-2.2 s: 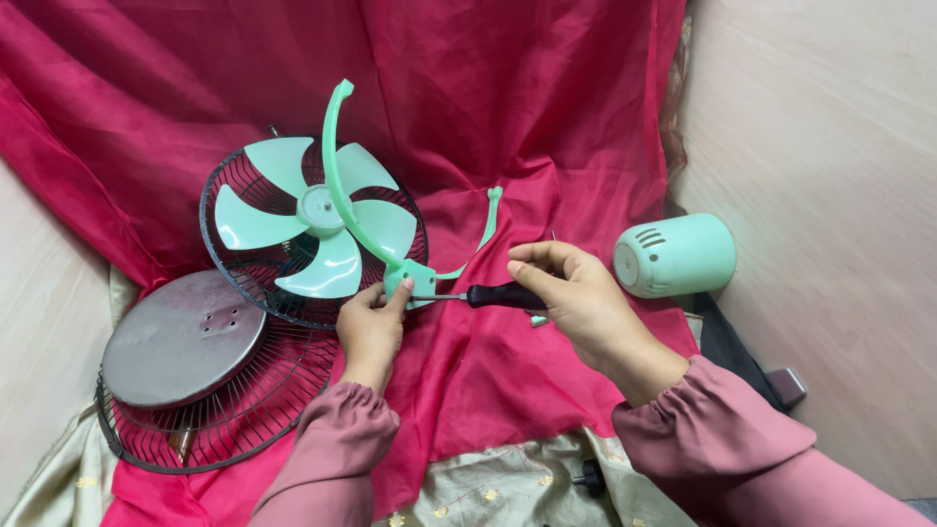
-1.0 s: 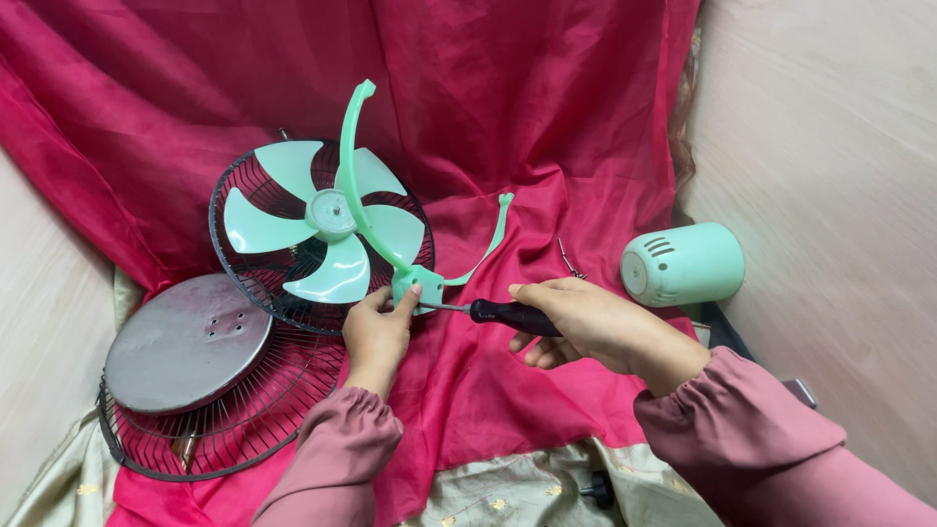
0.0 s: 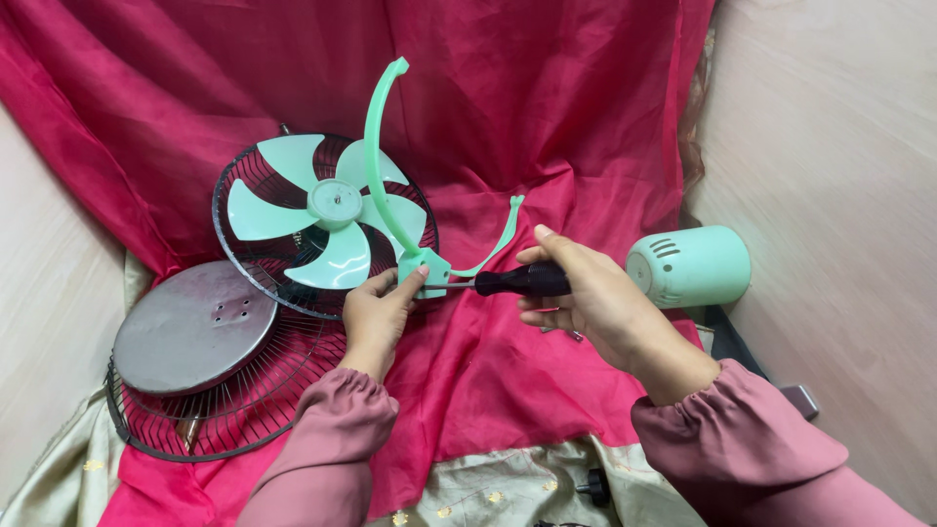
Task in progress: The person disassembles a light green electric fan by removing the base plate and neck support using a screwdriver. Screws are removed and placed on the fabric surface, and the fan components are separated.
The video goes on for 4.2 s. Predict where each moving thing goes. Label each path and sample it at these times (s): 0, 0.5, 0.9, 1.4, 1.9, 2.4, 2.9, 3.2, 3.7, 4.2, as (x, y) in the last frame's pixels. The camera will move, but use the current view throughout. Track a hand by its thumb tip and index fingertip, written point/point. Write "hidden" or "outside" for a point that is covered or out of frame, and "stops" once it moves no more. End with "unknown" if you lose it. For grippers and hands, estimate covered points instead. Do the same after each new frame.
light green U-shaped fan neck support: (425, 269) (419, 262) (420, 265) (431, 281) (434, 281) (428, 279) (431, 281) (431, 279) (436, 278) (427, 244)
black-handled screwdriver: (501, 283) (500, 271) (487, 251) (493, 280) (503, 295) (527, 276) (519, 284) (519, 286) (515, 282) (509, 266)
left hand: (422, 270)/(418, 272) (394, 276)/(403, 272) (401, 269)/(410, 278) (430, 291)/(417, 281) (432, 292)/(417, 282) (422, 287)/(423, 294) (421, 285)/(413, 292) (417, 282)/(411, 290) (429, 285)/(419, 292) (425, 257)/(406, 249)
right hand: (551, 234)/(524, 261) (523, 276)/(522, 239) (511, 255)/(526, 201) (512, 237)/(523, 201) (519, 265)/(530, 279) (576, 259)/(561, 278) (565, 272)/(539, 296) (564, 274)/(541, 297) (557, 282)/(533, 294) (553, 269)/(531, 274)

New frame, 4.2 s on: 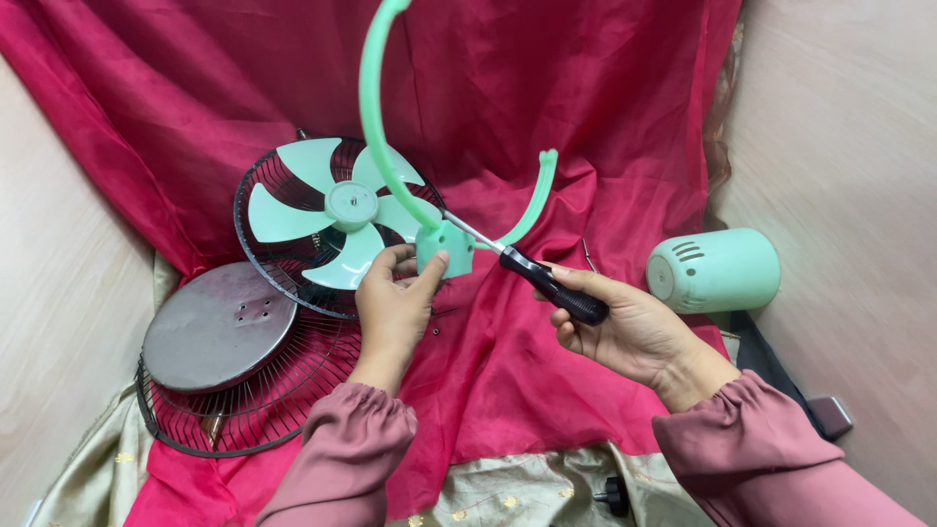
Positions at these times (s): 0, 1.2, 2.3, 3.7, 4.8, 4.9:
light green U-shaped fan neck support: (444, 244) (402, 230) (399, 243) (391, 260) (395, 273) (393, 277)
black-handled screwdriver: (526, 266) (490, 283) (486, 278) (492, 325) (488, 335) (483, 337)
left hand: (441, 258)/(422, 250) (391, 244)/(388, 238) (394, 256)/(377, 247) (394, 273)/(367, 262) (395, 286)/(372, 279) (396, 289)/(372, 287)
right hand: (569, 270)/(547, 274) (522, 289)/(498, 278) (532, 252)/(566, 223) (544, 307)/(522, 349) (515, 323)/(492, 343) (510, 337)/(492, 335)

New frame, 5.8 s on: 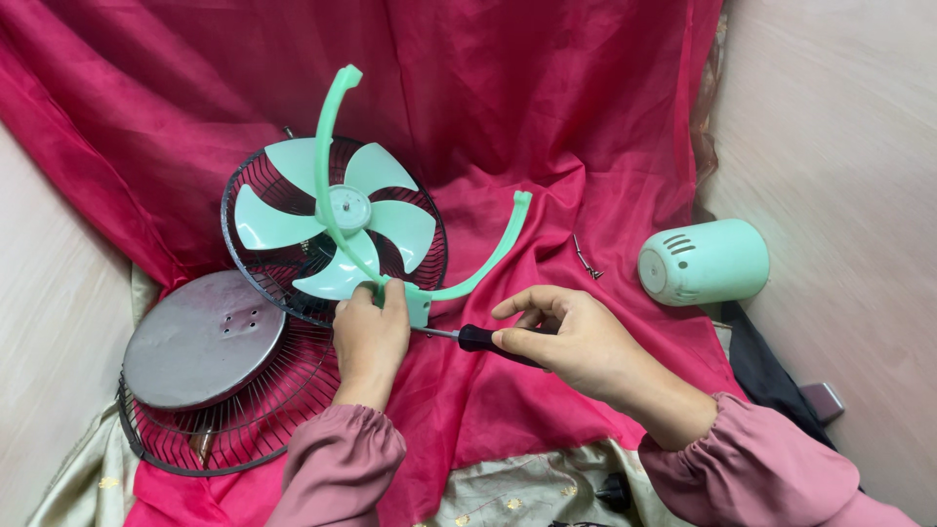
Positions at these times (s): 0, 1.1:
light green U-shaped fan neck support: (410, 300) (372, 269)
black-handled screwdriver: (480, 340) (478, 302)
left hand: (394, 279)/(377, 284) (338, 269)/(363, 262)
right hand: (499, 338)/(494, 320) (505, 311)/(510, 294)

